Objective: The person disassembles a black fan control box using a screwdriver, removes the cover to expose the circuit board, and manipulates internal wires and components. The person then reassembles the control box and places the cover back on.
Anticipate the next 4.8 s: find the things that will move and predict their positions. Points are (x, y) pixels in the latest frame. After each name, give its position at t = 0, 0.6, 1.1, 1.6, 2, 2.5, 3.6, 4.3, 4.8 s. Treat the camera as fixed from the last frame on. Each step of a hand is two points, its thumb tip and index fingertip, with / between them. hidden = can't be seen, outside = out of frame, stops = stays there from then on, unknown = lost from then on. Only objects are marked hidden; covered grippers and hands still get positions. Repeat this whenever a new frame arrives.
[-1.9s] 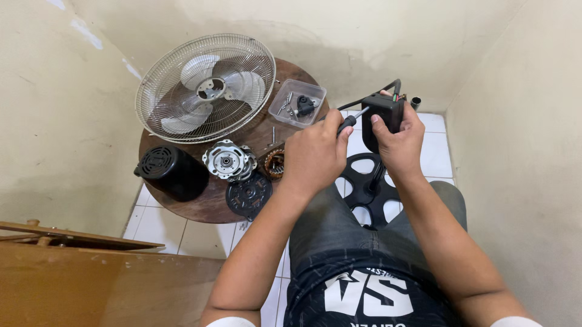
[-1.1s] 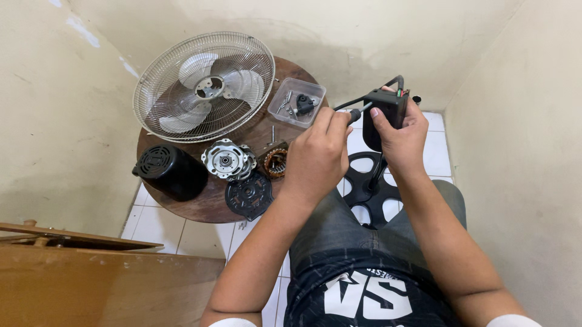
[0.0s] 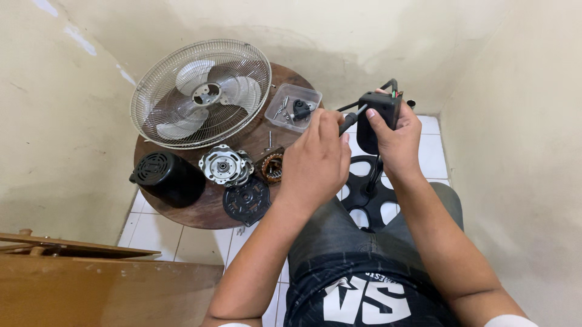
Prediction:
left hand: (348, 136)/(339, 123) (351, 131)/(347, 119) (350, 134)/(338, 130) (348, 134)/(341, 123) (349, 128)/(332, 123) (347, 132)/(346, 114) (350, 126)/(342, 112) (365, 131)/(356, 117) (361, 127)/(354, 109)

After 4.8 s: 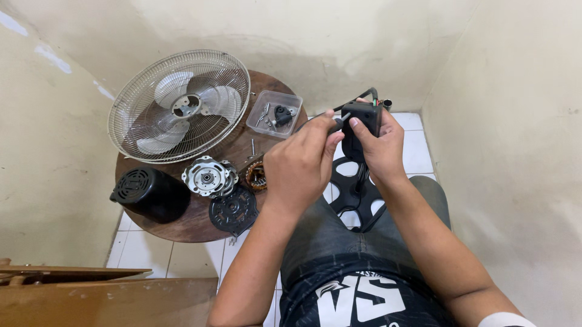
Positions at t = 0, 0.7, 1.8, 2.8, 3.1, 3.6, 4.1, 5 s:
black-handled screwdriver: (336, 126) (336, 124) (338, 122) (330, 130) (332, 132) (324, 129) (335, 125) (313, 126)
left hand: (340, 133)/(332, 115) (337, 134)/(333, 109) (331, 134)/(336, 112) (337, 137)/(322, 127) (338, 141)/(326, 134) (323, 139)/(314, 118) (332, 140)/(332, 121) (308, 136)/(307, 126)

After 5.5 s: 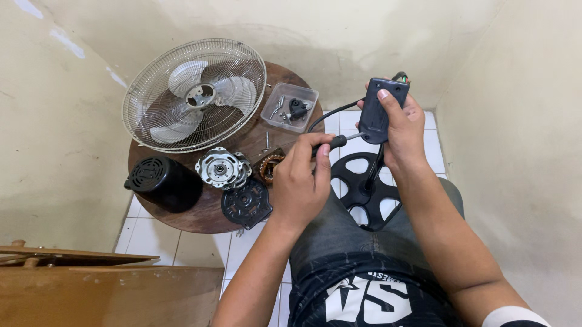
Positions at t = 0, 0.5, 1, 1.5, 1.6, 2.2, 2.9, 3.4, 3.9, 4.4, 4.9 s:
black-handled screwdriver: (334, 144) (349, 145) (348, 145) (342, 142) (344, 142) (346, 145) stops
left hand: (326, 147)/(325, 137) (351, 153)/(345, 143) (348, 154)/(344, 144) (341, 149)/(342, 132) (345, 150)/(342, 135) (342, 156)/(342, 141) (349, 156)/(345, 144) (351, 156)/(341, 149) (344, 154)/(338, 132) (360, 157)/(344, 150) (349, 154)/(346, 137)
right hand: (382, 92)/(375, 85) (379, 95)/(383, 78) (383, 94)/(387, 77) (379, 94)/(383, 78) (379, 95)/(383, 78) (378, 97)/(383, 81) (382, 94)/(387, 78) (382, 98)/(387, 82) stops

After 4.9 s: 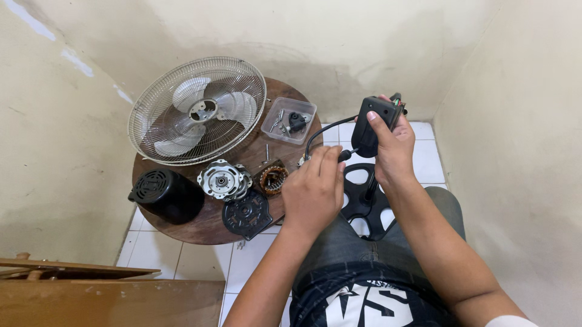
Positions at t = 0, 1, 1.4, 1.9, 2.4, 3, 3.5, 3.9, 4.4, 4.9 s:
left hand: (343, 164)/(339, 148) (346, 165)/(345, 156) (342, 164)/(330, 159) (337, 165)/(316, 166) (336, 168)/(329, 163) (334, 169)/(321, 162) (338, 168)/(331, 160) (331, 163)/(326, 146) (340, 156)/(322, 156) (345, 155)/(330, 151)

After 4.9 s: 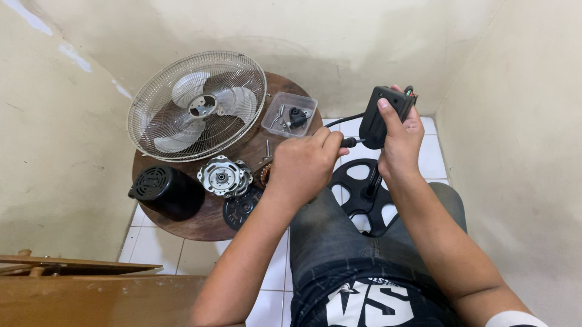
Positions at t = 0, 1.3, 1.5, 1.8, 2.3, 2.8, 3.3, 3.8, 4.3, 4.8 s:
black fan control box: (383, 117) (374, 118) (376, 117) (375, 118) (369, 122) (370, 124) (372, 124) (372, 122) (369, 104) (366, 102)
black-handled screwdriver: (346, 143) (336, 155) (333, 157) (335, 158) (329, 158) (325, 160) (327, 160) (328, 159) (325, 141) (331, 131)
left hand: (348, 150)/(333, 146) (334, 159)/(321, 162) (331, 169)/(320, 149) (335, 168)/(319, 163) (323, 160)/(318, 151) (319, 172)/(317, 148) (320, 174)/(314, 149) (319, 165)/(313, 156) (319, 148)/(317, 134) (327, 132)/(323, 129)
right hand: (383, 102)/(392, 87) (364, 110)/(378, 87) (366, 110)/(380, 86) (365, 110)/(378, 87) (361, 113)/(374, 91) (363, 114)/(374, 93) (365, 113)/(377, 91) (365, 113)/(377, 92) (363, 94)/(372, 73) (367, 89)/(372, 74)

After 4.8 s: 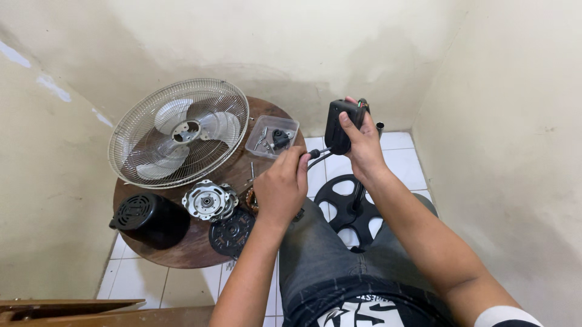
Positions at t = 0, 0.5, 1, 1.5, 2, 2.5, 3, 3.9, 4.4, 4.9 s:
left hand: (308, 156)/(303, 154) (306, 165)/(303, 148) (316, 160)/(304, 155) (308, 158)/(304, 153) (313, 159)/(305, 158) (309, 156)/(302, 155) (312, 155)/(303, 151) (306, 151)/(303, 142) (312, 155)/(304, 153) (315, 164)/(309, 151)
right hand: (343, 115)/(347, 100) (337, 125)/(341, 106) (341, 121)/(342, 115) (346, 117)/(344, 112) (344, 118)/(345, 111) (345, 116)/(344, 112) (345, 115)/(343, 110) (352, 107)/(347, 103) (349, 110)/(348, 105) (348, 110)/(348, 105)

